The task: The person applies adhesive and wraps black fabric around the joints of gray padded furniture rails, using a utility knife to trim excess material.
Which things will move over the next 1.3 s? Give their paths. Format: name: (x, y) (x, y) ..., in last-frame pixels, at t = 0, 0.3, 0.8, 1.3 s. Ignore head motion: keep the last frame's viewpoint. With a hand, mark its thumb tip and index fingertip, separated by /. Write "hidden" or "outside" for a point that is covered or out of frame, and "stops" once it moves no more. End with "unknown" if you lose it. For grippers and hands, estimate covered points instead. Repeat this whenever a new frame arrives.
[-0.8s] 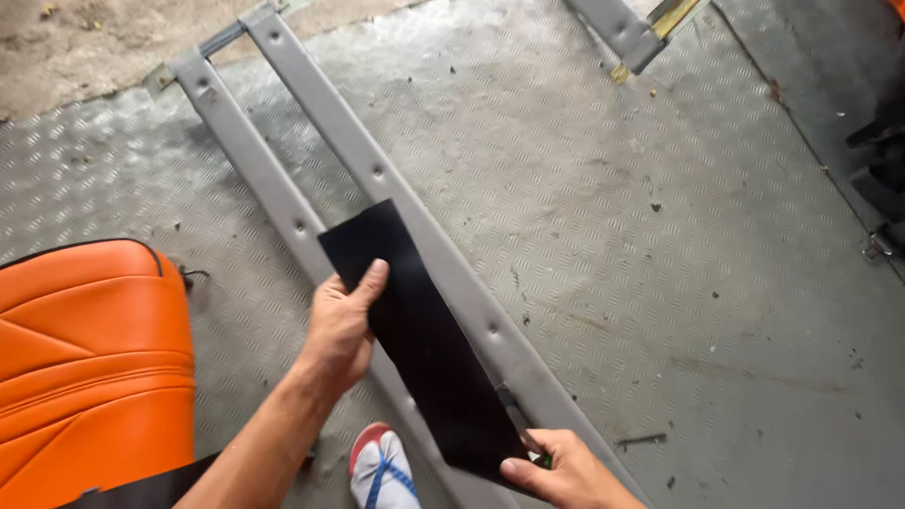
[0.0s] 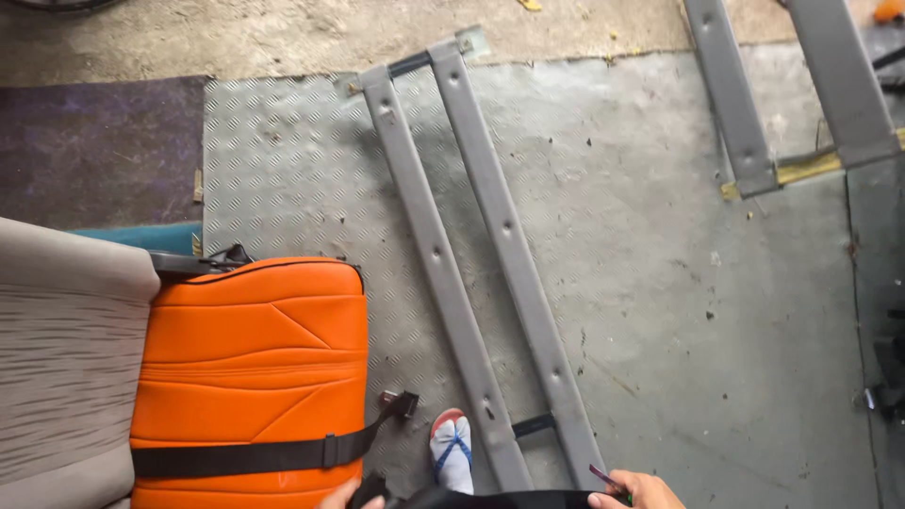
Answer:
black fabric strip: (488, 500) (478, 445) (429, 226) (509, 127)
utility knife: (611, 485) (625, 426) (574, 266) hidden
left hand: (390, 488)/(387, 474) (369, 467)/(367, 443) (413, 217)/(405, 214) (522, 171)/(515, 169)
right hand: (596, 494)/(610, 495) (603, 431)/(611, 430) (562, 265)/(570, 266) (563, 158)/(550, 124)

